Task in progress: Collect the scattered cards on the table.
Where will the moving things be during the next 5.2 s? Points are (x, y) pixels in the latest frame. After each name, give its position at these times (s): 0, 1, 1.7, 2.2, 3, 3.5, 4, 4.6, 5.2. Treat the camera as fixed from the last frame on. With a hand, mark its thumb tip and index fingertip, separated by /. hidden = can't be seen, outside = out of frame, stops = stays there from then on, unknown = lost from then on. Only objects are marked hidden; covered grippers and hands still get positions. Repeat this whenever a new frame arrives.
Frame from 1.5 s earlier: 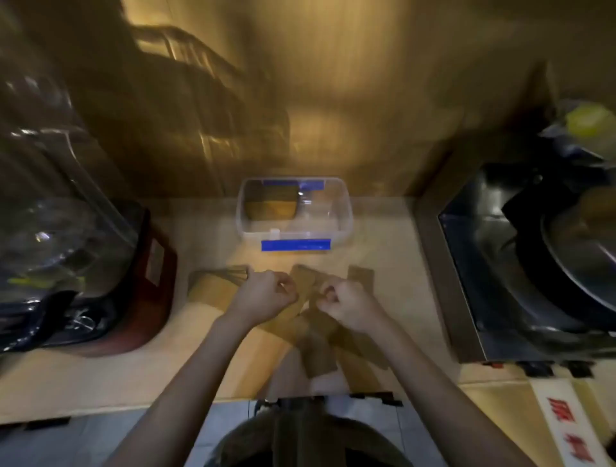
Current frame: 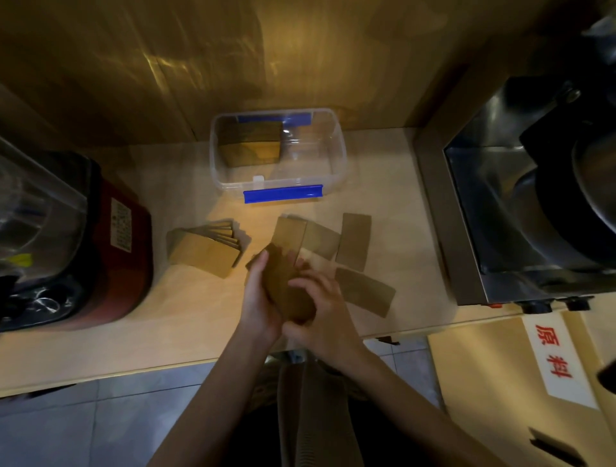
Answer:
hand-sized stack of brown cards: (287, 287) (277, 312) (295, 305) (298, 272) (277, 276) (275, 276) (274, 279) (251, 302) (228, 313)
brown card: (366, 292) (358, 285) (353, 286) (308, 268) hidden hidden hidden hidden hidden
brown card: (354, 241) (354, 241) (354, 241) (354, 241) (357, 226) (363, 236) (296, 236) hidden hidden
left hand: (275, 251)/(298, 251) (285, 277)/(294, 275) (311, 270)/(321, 271) (290, 239)/(320, 246) (275, 237)/(299, 249) (269, 238)/(292, 249) (252, 242)/(286, 248) (251, 271)/(266, 272) (222, 284)/(236, 281)
right hand: (280, 324)/(285, 283) (335, 310)/(350, 279) (362, 319)/(368, 283) (301, 301)/(308, 270) (335, 243)/(353, 226) (348, 258)/(361, 238) (292, 270)/(301, 239) (264, 262)/(262, 274) (258, 254)/(287, 234)

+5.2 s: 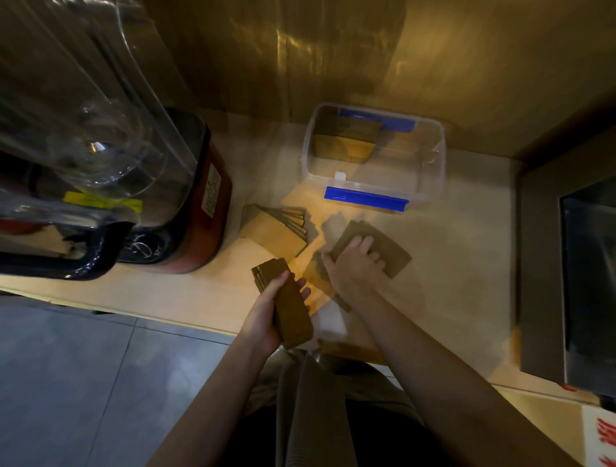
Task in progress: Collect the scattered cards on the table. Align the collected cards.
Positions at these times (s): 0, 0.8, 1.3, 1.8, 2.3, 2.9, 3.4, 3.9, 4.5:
hand-sized stack of brown cards: (287, 303) (308, 297) (331, 294) (328, 303) (320, 301) (304, 307) (320, 300) (329, 272) (368, 275)
brown card: (346, 242) (332, 251) hidden hidden hidden hidden hidden hidden hidden
brown card: (388, 252) (388, 252) (388, 252) (373, 244) (362, 248) (334, 278) (323, 262) hidden hidden
brown card: (320, 275) (320, 275) (320, 275) (320, 275) (320, 275) (334, 300) hidden hidden hidden
left hand: (290, 275)/(301, 275) (300, 265)/(329, 265) (334, 266)/(353, 266) (324, 270)/(345, 271) (312, 266)/(334, 270) (293, 272)/(315, 273) (300, 253)/(339, 257) (338, 258)/(353, 250) (348, 281)/(348, 260)
right hand: (323, 252)/(357, 240) (321, 282)/(337, 253) (326, 313)/(333, 279) (380, 265)/(387, 236) (364, 273)/(378, 250) (337, 304)/(347, 277) (319, 294)/(334, 267) (360, 283)/(355, 273) (385, 292)/(385, 274)

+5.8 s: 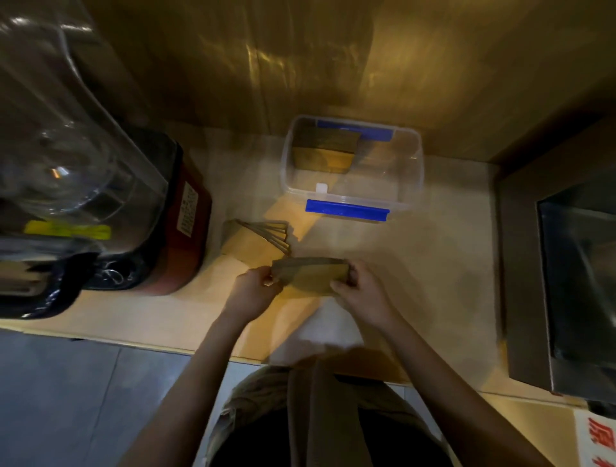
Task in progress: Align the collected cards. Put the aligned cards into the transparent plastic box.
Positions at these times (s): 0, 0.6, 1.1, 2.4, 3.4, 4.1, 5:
hand-sized stack of brown cards: (311, 274) (260, 241) (259, 241) (312, 280) (321, 276) (322, 273) (333, 235)
left hand: (280, 280)/(277, 280) (242, 249)/(222, 242) (251, 248)/(219, 231) (301, 297)/(288, 262) (313, 295)/(288, 255) (304, 291)/(286, 249) (303, 245)/(302, 217)
right hand: (331, 284)/(335, 268) (273, 246)/(284, 234) (271, 255)/(278, 237) (327, 295)/(340, 266) (329, 294)/(359, 255) (339, 291)/(365, 256) (354, 252)/(353, 224)

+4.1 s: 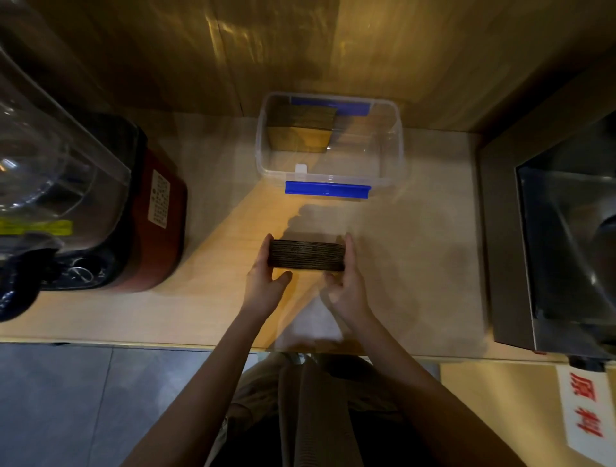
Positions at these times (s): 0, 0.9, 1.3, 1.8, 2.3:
hand-sized stack of brown cards: (306, 255) (313, 215) (309, 133) (305, 145) (302, 136)
left hand: (289, 275)/(267, 234) (283, 227)/(280, 199) (281, 144)/(281, 111) (281, 153)/(274, 118) (277, 151)/(267, 105)
right hand: (324, 272)/(347, 234) (335, 230)/(333, 202) (330, 150)/(330, 120) (318, 156)/(321, 138) (324, 139)/(325, 128)

